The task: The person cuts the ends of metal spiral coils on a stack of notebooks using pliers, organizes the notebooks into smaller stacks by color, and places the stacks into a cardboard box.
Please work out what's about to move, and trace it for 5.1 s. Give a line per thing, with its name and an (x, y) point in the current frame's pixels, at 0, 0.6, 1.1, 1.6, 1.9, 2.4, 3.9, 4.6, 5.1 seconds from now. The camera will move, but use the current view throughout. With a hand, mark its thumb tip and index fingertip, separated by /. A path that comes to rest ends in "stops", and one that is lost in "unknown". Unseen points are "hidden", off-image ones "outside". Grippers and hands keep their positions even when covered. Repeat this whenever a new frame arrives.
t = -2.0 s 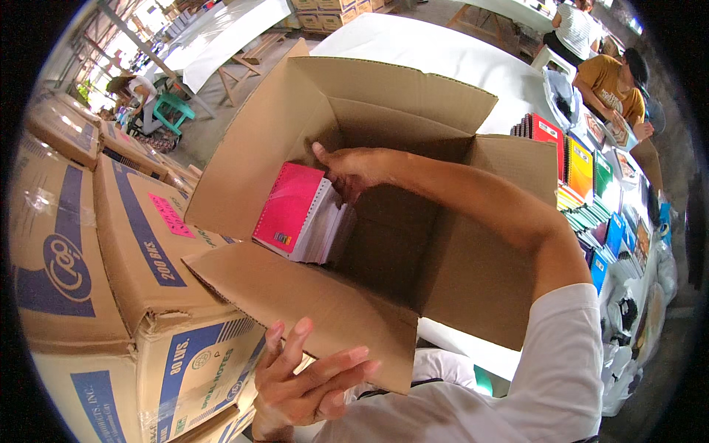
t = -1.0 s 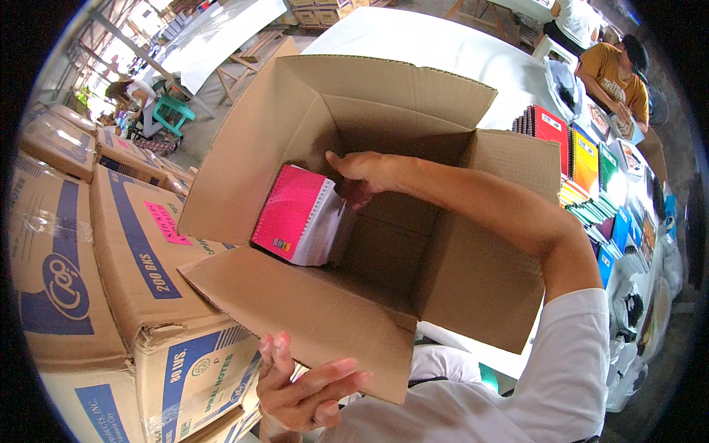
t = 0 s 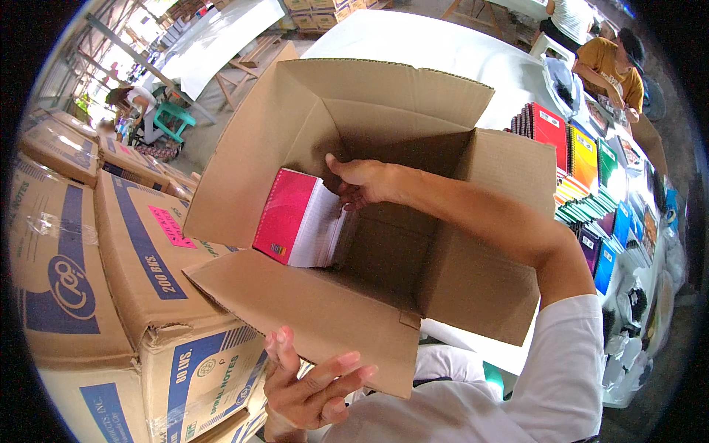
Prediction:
open cardboard box: (372, 227) (374, 228) (374, 228) (372, 228) (372, 226) (371, 220) (398, 194) stops
stack of pink notepads: (297, 218) (297, 218) (296, 220) (294, 220) (294, 220) (293, 219) (601, 257) (559, 305) (583, 302)
left hand: (337, 405)/(365, 365) (339, 409)/(367, 367) (339, 407)/(361, 367) (343, 405)/(356, 369) (352, 406)/(361, 366) (356, 393)/(373, 360) (511, 384)/(529, 348) (554, 304)/(543, 290) (545, 411)/(583, 382)
right hand: (322, 157)/(331, 183) (314, 161)/(321, 190) (293, 170)/(314, 194) (293, 172)/(303, 178) (308, 152)/(312, 191) (288, 158)/(303, 198) (654, 267)/(628, 237) (575, 312)/(564, 310) (657, 267)/(645, 257)

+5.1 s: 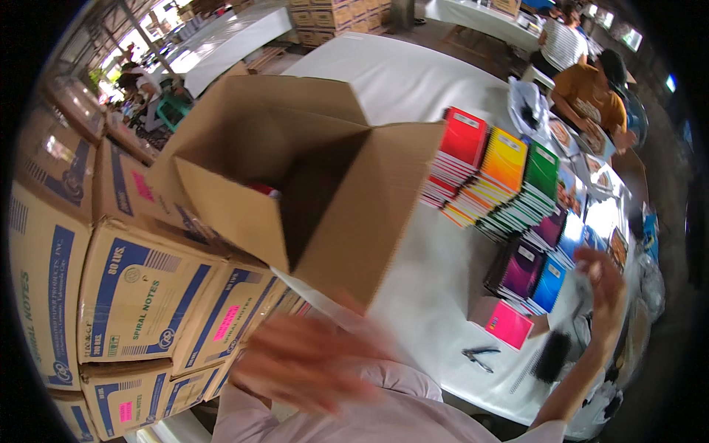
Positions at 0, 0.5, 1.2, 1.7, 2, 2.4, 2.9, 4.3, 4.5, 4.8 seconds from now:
open cardboard box: (294, 188) (292, 197) (286, 206) (288, 205) (285, 207) (284, 200) (282, 201) (282, 202) (281, 202) (275, 200)
left hand: (371, 381)/(405, 349) (234, 290)/(248, 274) (213, 286)/(244, 286) (214, 290)/(245, 293) (215, 291)/(246, 292) (210, 268)/(246, 272) (211, 271)/(249, 270) (208, 270)/(249, 269) (211, 274)/(249, 266) (212, 270)/(249, 263)
right hand: (595, 262)/(582, 256) (286, 164)/(294, 163) (286, 209)/(282, 205) (302, 212)/(291, 209) (290, 214)/(283, 206) (291, 220)/(279, 208) (292, 222)/(285, 207) (261, 197)/(269, 193) (260, 188)/(269, 191) (260, 177)/(270, 187)

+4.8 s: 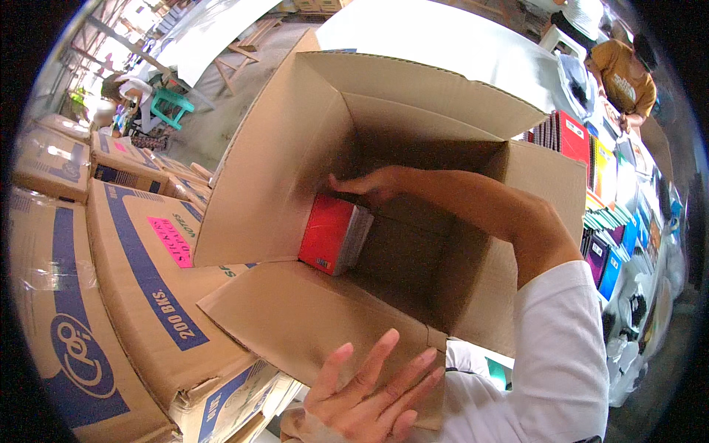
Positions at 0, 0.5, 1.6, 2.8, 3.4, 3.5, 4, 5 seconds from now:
open cardboard box: (390, 237) (385, 226) (380, 217) (386, 196) stops
stack of red notepads: (332, 235) (329, 241) (336, 241) (569, 314) (532, 289) (532, 290) (558, 297) (558, 297)
left hand: (410, 408)/(424, 362) (413, 407)/(428, 357) (424, 396)/(449, 342) (494, 290)/(493, 281) (521, 270)/(515, 263) (519, 270)/(514, 266) (534, 271)/(517, 257) (367, 360)/(377, 342)
right hand: (327, 186)/(327, 189) (341, 215)/(327, 216) (336, 212)/(332, 218) (591, 323)/(580, 297) (544, 293)/(544, 281) (544, 296)/(550, 287) (613, 302)/(616, 296) (345, 233)/(347, 226)

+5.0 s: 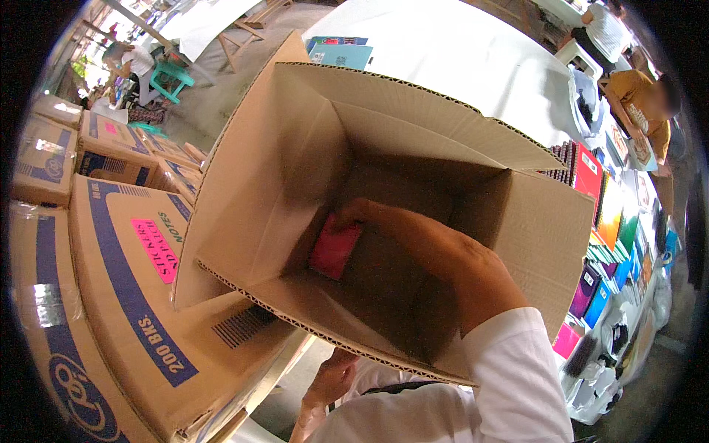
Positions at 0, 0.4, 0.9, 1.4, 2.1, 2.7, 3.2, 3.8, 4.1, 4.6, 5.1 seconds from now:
stack of pink notepads: (335, 247) (335, 247) (335, 250) (331, 247) (623, 217) (583, 360) (573, 350) stops
left hand: (350, 366)/(361, 350) (354, 361)/(358, 349) (367, 353)/(371, 337) (417, 346)/(426, 325) (470, 302)/(471, 273) (522, 311)/(527, 281) (545, 332)/(562, 316) (547, 341)/(564, 324) (543, 328)/(554, 305) (523, 295)/(513, 277) (509, 287)/(504, 282)
right hand: (337, 232)/(339, 223) (332, 237)/(337, 226) (325, 244)/(327, 226) (322, 242)/(321, 218) (669, 199)/(650, 163) (593, 360)/(589, 352) (576, 344)/(573, 346) (574, 342)/(575, 336) (576, 361)/(582, 357) (450, 382)/(453, 374) (456, 381)/(459, 374)

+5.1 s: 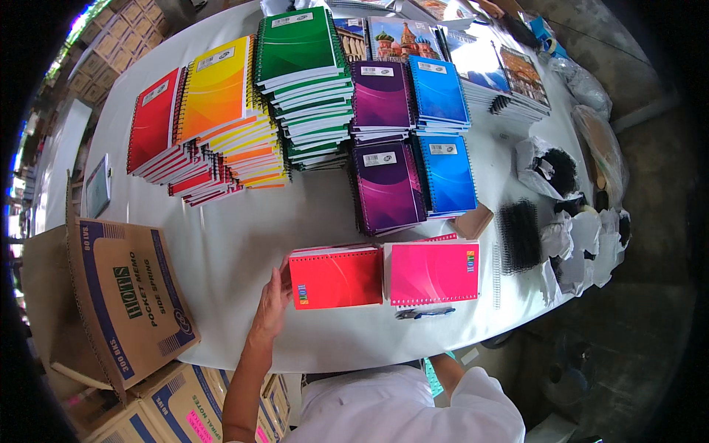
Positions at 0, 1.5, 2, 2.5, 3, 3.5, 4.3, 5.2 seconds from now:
stack of pink notepads: (432, 272) (427, 244) (426, 244) (424, 238) (425, 234) (425, 237) (417, 264) (326, 251)
left hand: (271, 267)/(292, 256) (385, 271)/(373, 230) (391, 274)/(374, 231) (387, 266)/(364, 224) (388, 253)/(365, 212) (399, 252)/(366, 213) (314, 266)/(312, 214) (274, 273)/(265, 221)
right hand: (415, 351)/(413, 342) (413, 269)/(413, 252) (420, 271)/(415, 254) (421, 273)/(418, 254) (421, 274)/(421, 257) (408, 282)/(419, 253) (424, 298)/(424, 298) (385, 246)/(358, 245)

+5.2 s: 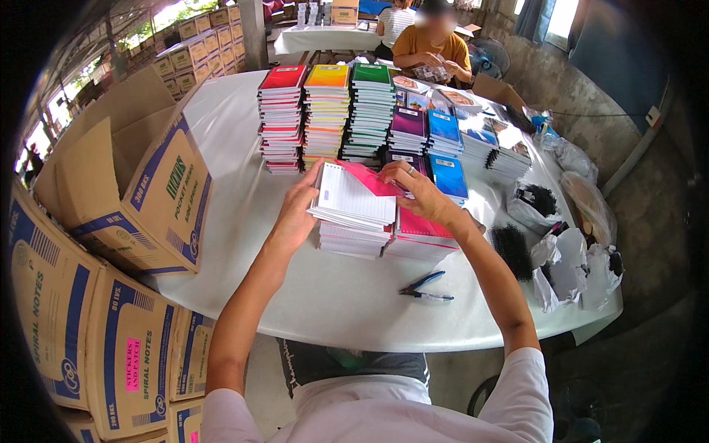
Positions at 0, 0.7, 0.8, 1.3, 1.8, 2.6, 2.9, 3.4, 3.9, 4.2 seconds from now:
stack of pink notepads: (354, 199) (361, 207) (363, 208) (357, 218) (357, 218) (357, 218) (353, 211) (355, 205) stops
pink notepad cover sheet: (371, 178) (370, 181) (368, 179) (381, 204) (365, 209) (358, 208) (353, 200) (354, 196) stops
left hand: (317, 188)/(322, 162) (331, 190)/(326, 170) (336, 196)/(330, 172) (335, 185)/(332, 164) (338, 191)/(337, 171) (317, 180)/(327, 176) (321, 187)/(334, 180) (335, 224)/(332, 181) stops
right hand: (398, 201)/(382, 184) (399, 190)/(381, 182) (400, 189)/(383, 182) (398, 188)/(378, 183) (384, 197)/(398, 211) (365, 230)/(358, 199) (352, 224)/(351, 195) (355, 216)/(352, 192) stops

